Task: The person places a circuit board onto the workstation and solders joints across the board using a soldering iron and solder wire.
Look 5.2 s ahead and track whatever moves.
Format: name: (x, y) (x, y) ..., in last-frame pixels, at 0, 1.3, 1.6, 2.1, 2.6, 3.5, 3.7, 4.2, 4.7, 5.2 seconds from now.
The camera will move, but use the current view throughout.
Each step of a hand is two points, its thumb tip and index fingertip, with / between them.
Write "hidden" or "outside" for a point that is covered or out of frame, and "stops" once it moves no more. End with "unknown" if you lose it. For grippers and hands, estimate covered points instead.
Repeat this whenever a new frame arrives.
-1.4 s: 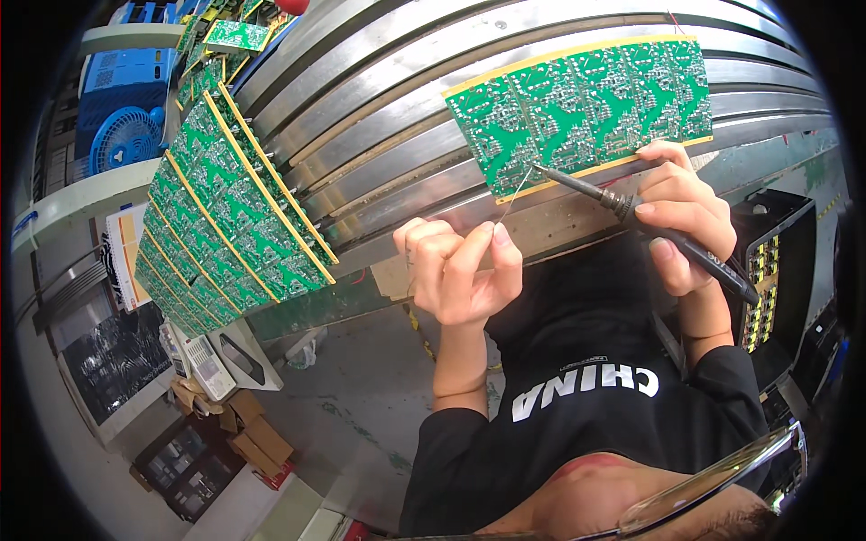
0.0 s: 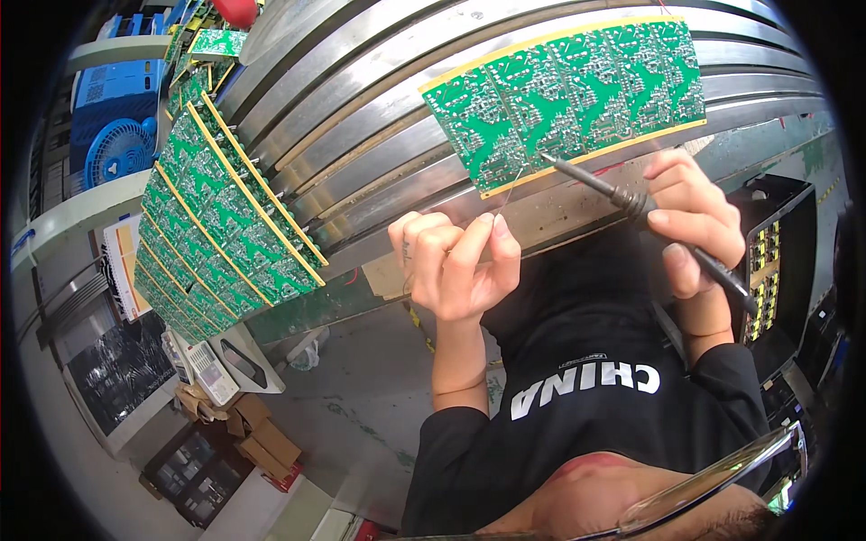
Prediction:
black soldering iron: (645, 211) (589, 252) (586, 256) (597, 255) (601, 251) (592, 257) (599, 257) (590, 254) (611, 252) (580, 236)
thin silver solder wire: (509, 197) (501, 209) (504, 210) (479, 216) (497, 203) (499, 201) (498, 201) (493, 203) (492, 209) (477, 209)
left hand: (489, 217)/(488, 214) (488, 221)/(482, 219) (488, 224)/(483, 221) (471, 221)/(466, 220) (481, 219)/(481, 216) (485, 218)/(484, 217) (485, 217)/(483, 217) (484, 217)/(480, 216) (478, 229)/(473, 228) (465, 230)/(462, 230)
right hand: (655, 255)/(641, 218) (589, 292)/(583, 263) (583, 293)/(577, 264) (595, 294)/(589, 264) (604, 288)/(597, 258) (592, 297)/(587, 266) (593, 297)/(591, 264) (588, 295)/(585, 263) (615, 296)/(611, 257) (588, 275)/(577, 239)

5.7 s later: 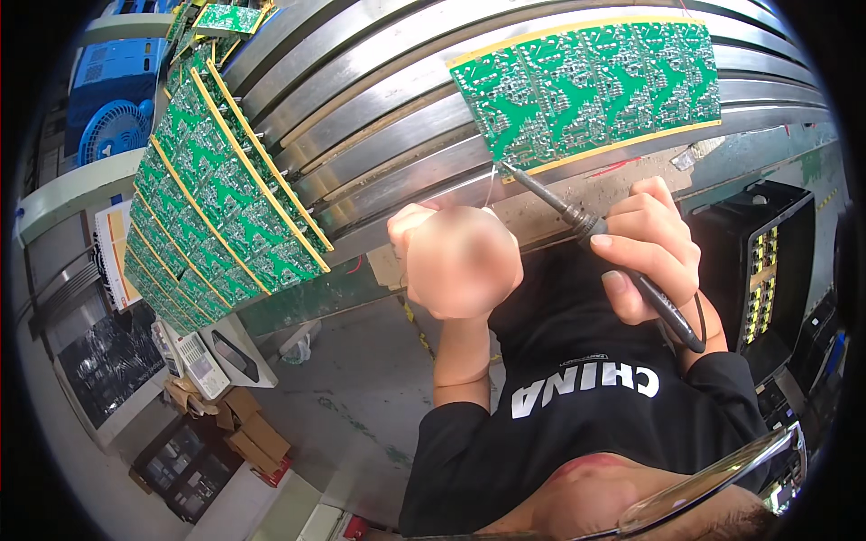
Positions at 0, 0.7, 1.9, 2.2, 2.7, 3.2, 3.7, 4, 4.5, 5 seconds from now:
green circuit board panel with yellow edges: (590, 91) (588, 90) (530, 104) (530, 104) (530, 104) (530, 104) (530, 104) (530, 104) (530, 104) (553, 98)
black soldering iron: (598, 233) (746, 133) (644, 212) (641, 214) (630, 207) (615, 228) (629, 215) (629, 206) (631, 206) (683, 191)
thin silver solder wire: (490, 191) (504, 191) (495, 198) (515, 189) (510, 184) (500, 195) (509, 187) (511, 183) (510, 185) (516, 189)
left hand: (480, 209)/(475, 209) (497, 202)/(490, 201) (477, 224)/(473, 223) (488, 216)/(488, 212) (492, 212)/(489, 210) (486, 215)/(477, 214) (486, 210)/(481, 209) (493, 204)/(491, 202) (491, 207)/(485, 204) (499, 209)/(492, 204)
right hand: (600, 271)/(593, 241) (771, 177)/(758, 121) (668, 256)/(653, 209) (662, 255)/(648, 210) (650, 247)/(635, 206) (619, 266)/(613, 229) (640, 258)/(630, 220) (641, 248)/(628, 213) (641, 248)/(628, 213) (703, 241)/(689, 197)

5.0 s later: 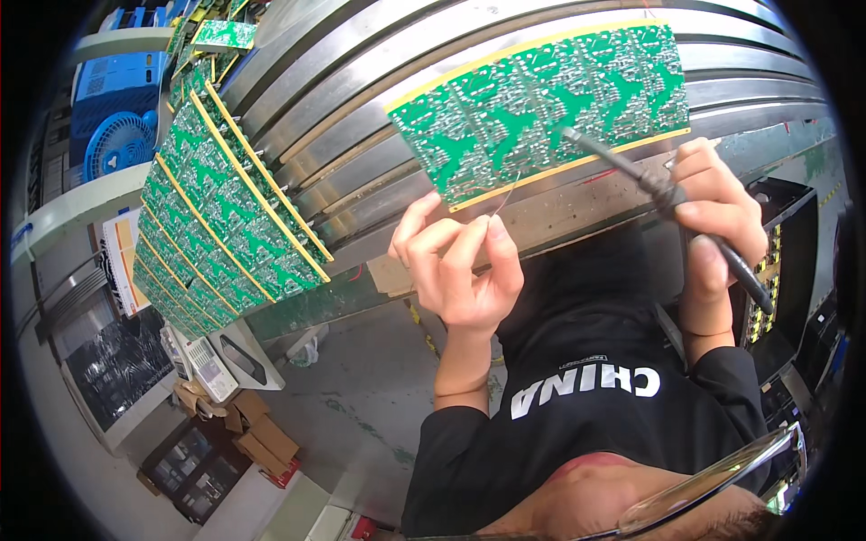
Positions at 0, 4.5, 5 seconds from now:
black soldering iron: (671, 199) (771, 62) (771, 60)
thin silver solder wire: (506, 199) (588, 227) (603, 252)
left hand: (490, 218)/(483, 214) (519, 479)/(472, 155) (527, 488)/(464, 185)

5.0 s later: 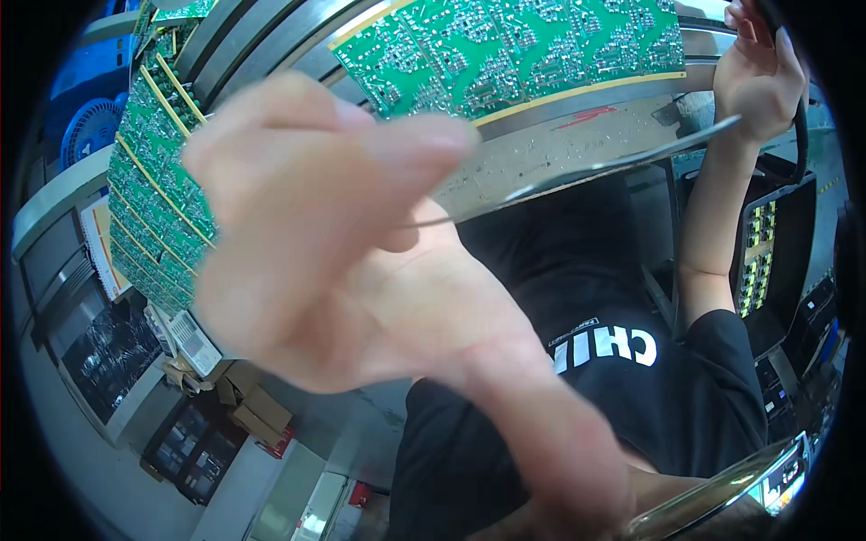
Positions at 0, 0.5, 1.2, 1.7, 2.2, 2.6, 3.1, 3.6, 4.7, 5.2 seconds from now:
green circuit board panel with yellow edges: (517, 43) (517, 43) (517, 43) (517, 43) (512, 41) (466, 48) (446, 53) (446, 53) (473, 45) (476, 41)
black soldering iron: hidden (709, 127) (615, 99) (625, 98) (709, 73) (654, 81) (498, 84) (485, 73) (607, 75) (628, 94)
thin silver solder wire: (555, 183) (448, 101) (444, 74) (463, 80) (473, 87) (399, 90) (362, 98) (365, 98) (442, 73) (475, 66)
left hand: (478, 477)/(300, 85) (428, 130)/(414, 114) (420, 103)/(412, 95) (435, 111)/(427, 106) (442, 120)/(434, 116) (380, 130)/(371, 128) (353, 135)/(342, 137) (359, 129)/(347, 130) (428, 110)/(422, 106) (461, 102)/(457, 97)

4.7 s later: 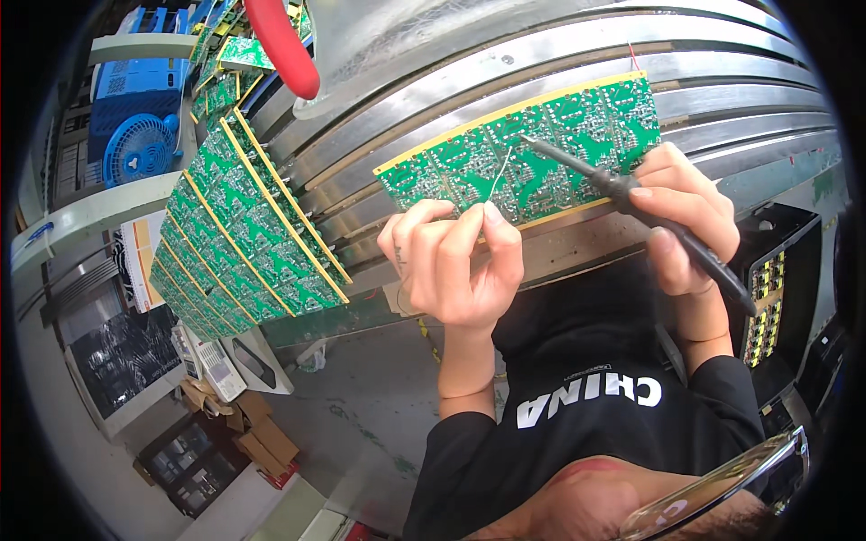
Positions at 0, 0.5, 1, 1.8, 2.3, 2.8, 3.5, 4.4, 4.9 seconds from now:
black soldering iron: (626, 193) (642, 204) (628, 212) (646, 199) (658, 179) hidden (652, 166) (645, 165) (790, 99)
thin silver solder wire: (498, 179) (524, 174) (523, 167) (535, 162) (533, 194) (538, 195) (511, 123) (522, 131) (524, 211)
left hand: (484, 209)/(482, 208) (511, 203)/(510, 203) (513, 194)/(510, 192) (521, 187)/(522, 179) (523, 215)/(521, 211) (526, 220)/(523, 220) (503, 154)/(501, 150) (510, 160)/(509, 155) (514, 225)/(513, 222)
right hand: (650, 236)/(636, 188) (660, 245)/(650, 198) (634, 253)/(633, 209) (660, 235)/(650, 192) (676, 224)/(659, 182) unknown

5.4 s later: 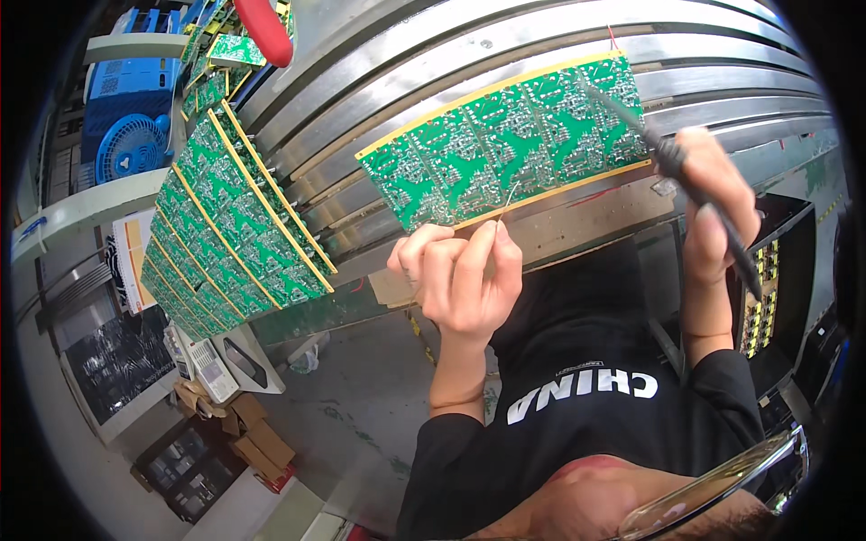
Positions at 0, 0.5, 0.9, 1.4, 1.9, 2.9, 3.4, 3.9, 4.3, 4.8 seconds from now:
black soldering iron: (674, 162) (647, 225) (613, 230) (604, 237) (595, 242) (636, 218) (638, 219) (640, 213) (644, 205) (644, 206)
thin silver solder wire: (507, 202) (509, 216) (506, 197) (508, 193) (505, 190) (533, 189) (535, 189) (539, 189) (536, 190) (538, 182)
left hand: (494, 226)/(493, 222) (495, 238)/(497, 235) (495, 226)/(494, 222) (498, 219)/(496, 214) (495, 214)/(494, 209) (519, 214)/(518, 206) (521, 214)/(520, 206) (524, 216)/(524, 208) (525, 216)/(523, 206) (527, 206)/(529, 198)
right hand: (701, 213)/(688, 149) (672, 273)/(655, 226) (631, 267)/(619, 227) (609, 278)/(605, 239) (599, 285)/(595, 247) (656, 258)/(644, 214) (660, 262)/(646, 217) (664, 255)/(647, 208) stops

